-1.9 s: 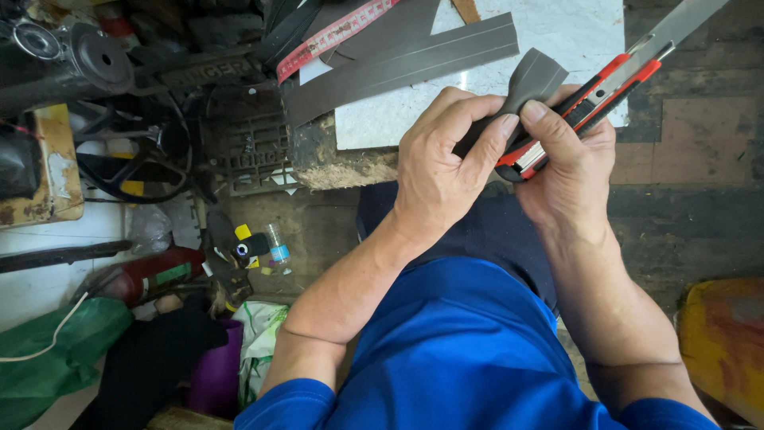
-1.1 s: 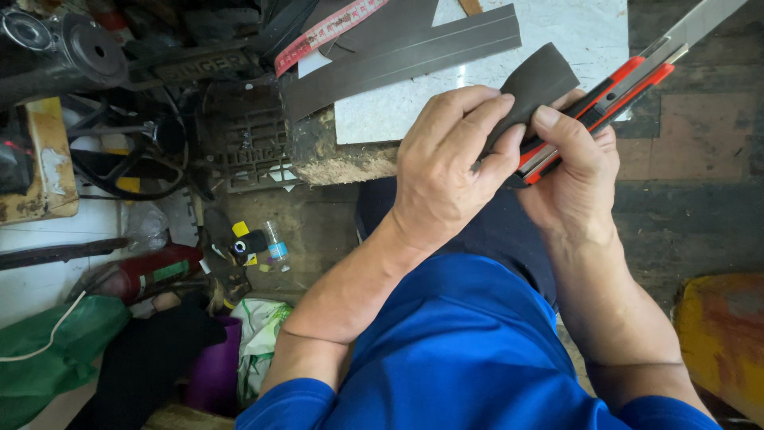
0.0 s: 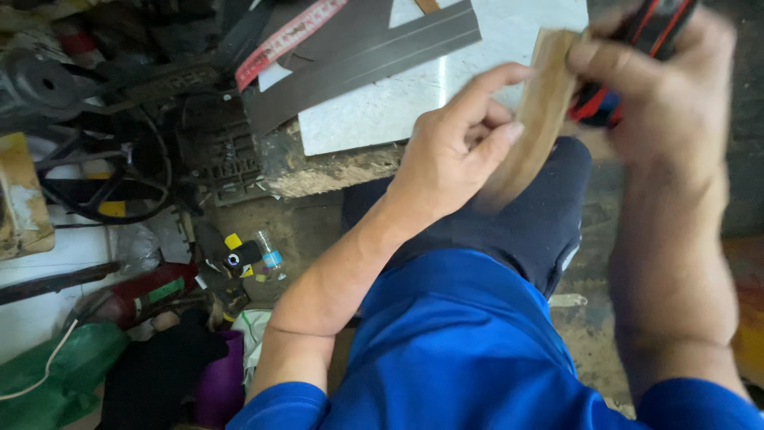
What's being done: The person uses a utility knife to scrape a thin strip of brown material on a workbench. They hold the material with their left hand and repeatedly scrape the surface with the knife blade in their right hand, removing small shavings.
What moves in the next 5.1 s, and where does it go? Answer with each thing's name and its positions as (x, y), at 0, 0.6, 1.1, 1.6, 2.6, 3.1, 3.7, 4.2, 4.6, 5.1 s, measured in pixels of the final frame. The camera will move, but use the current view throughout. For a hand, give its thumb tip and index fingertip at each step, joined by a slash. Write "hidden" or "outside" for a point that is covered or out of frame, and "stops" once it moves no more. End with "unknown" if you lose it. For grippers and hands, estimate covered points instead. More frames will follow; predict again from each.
brown leather strip: (537, 119) (575, 59) (587, 45) (587, 48) (585, 44) (588, 43) (589, 40) (588, 49) stops
red and black utility knife: (651, 30) (658, 17) (635, 74) (636, 82) (630, 58) (633, 63) (635, 51) (645, 77) (642, 79) (633, 66)
left hand: (514, 128)/(526, 79) (556, 105)/(584, 73) (569, 98)/(599, 66) (581, 82)/(602, 57) (581, 75)/(599, 58) (578, 73)/(600, 58) (579, 71)/(599, 56) (573, 83)/(600, 66) (584, 88)/(606, 64) (582, 89)/(601, 70)
right hand: (571, 51)/(595, 37) (649, 22)/(669, 69) (603, 76)/(654, 88) (596, 87)/(660, 98) (591, 68)/(663, 83) (592, 69)/(664, 82) (590, 56)/(663, 70) (611, 83)/(678, 95) (608, 83)/(664, 92) (595, 76)/(662, 88)

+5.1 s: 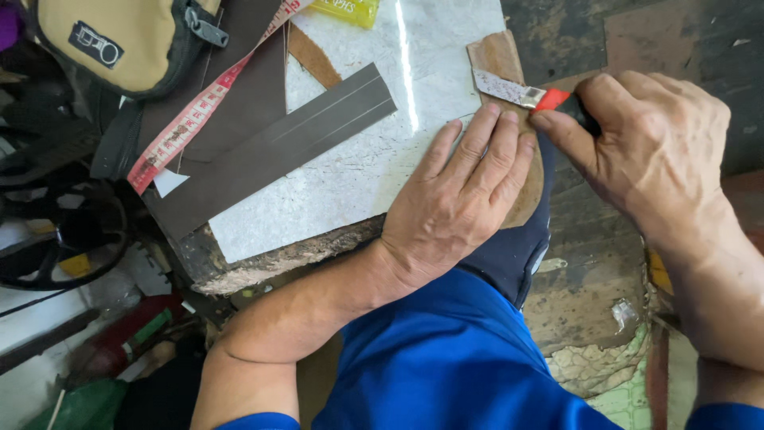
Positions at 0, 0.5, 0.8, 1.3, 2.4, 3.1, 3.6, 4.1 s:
red and black utility knife: (571, 105) (570, 103) (569, 95) (571, 102) (560, 77) (567, 49) (569, 99) (579, 101)
right hand: (531, 121)/(604, 125) (530, 115)/(602, 121) (527, 110)/(605, 119) (528, 108)/(605, 117) (518, 93)/(603, 103) (526, 66)/(606, 76) (529, 115)/(604, 113) (536, 113)/(615, 116)

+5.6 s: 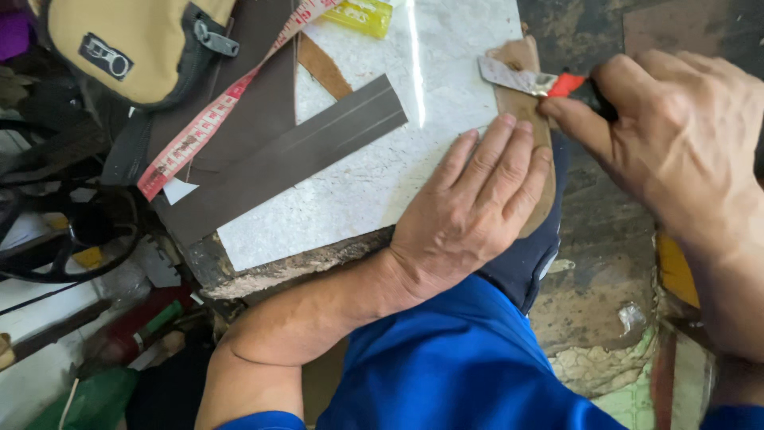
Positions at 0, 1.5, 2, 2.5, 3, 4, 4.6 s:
brown leather strip: (525, 117) (530, 117) (525, 115) (528, 122) (529, 135) (537, 257) (511, 245)
red and black utility knife: (585, 91) (581, 83) (589, 81) (586, 33) outside (656, 197) (623, 218)
left hand: (524, 173)/(544, 154) (524, 172)/(545, 152) (525, 167)/(544, 152) (521, 174)/(545, 155) (520, 179)/(544, 162) (531, 138)/(490, 148) (504, 238)/(488, 261)
right hand: (540, 114)/(627, 119) (536, 93)/(625, 111) (542, 96)/(634, 108) (543, 44)/(627, 72) (568, 3)/(626, 52) (564, 223)/(572, 211) (531, 212)/(536, 231)

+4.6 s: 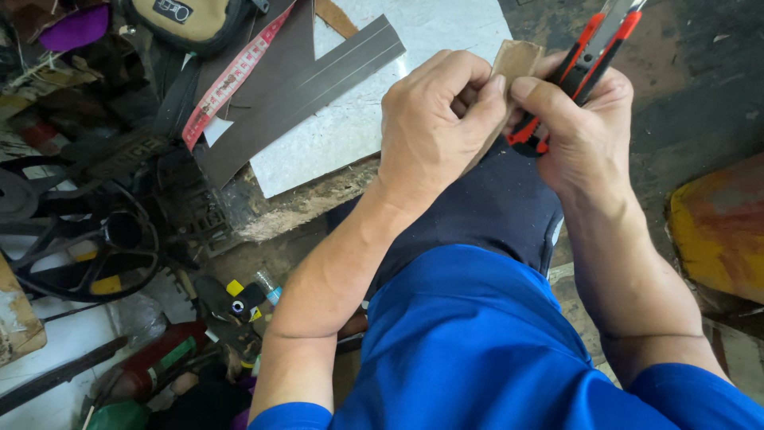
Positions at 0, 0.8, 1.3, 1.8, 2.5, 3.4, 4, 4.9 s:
brown leather strip: (504, 105) (494, 115) (517, 99) (516, 75) (511, 58) stops
red and black utility knife: (591, 62) (577, 61) (591, 53) (568, 82) (563, 75) (564, 73) (561, 64) (557, 60)
left hand: (494, 83)/(484, 103) (484, 95)/(476, 112) (486, 87)/(482, 42) (487, 89)/(508, 68) (494, 84)/(513, 60) stops
right hand: (517, 84)/(524, 101) (510, 84)/(516, 95) (526, 74)/(535, 75) (543, 83)/(581, 89) (529, 84)/(599, 91) (531, 85)/(603, 87) (524, 76)/(597, 79) (518, 70)/(588, 70)

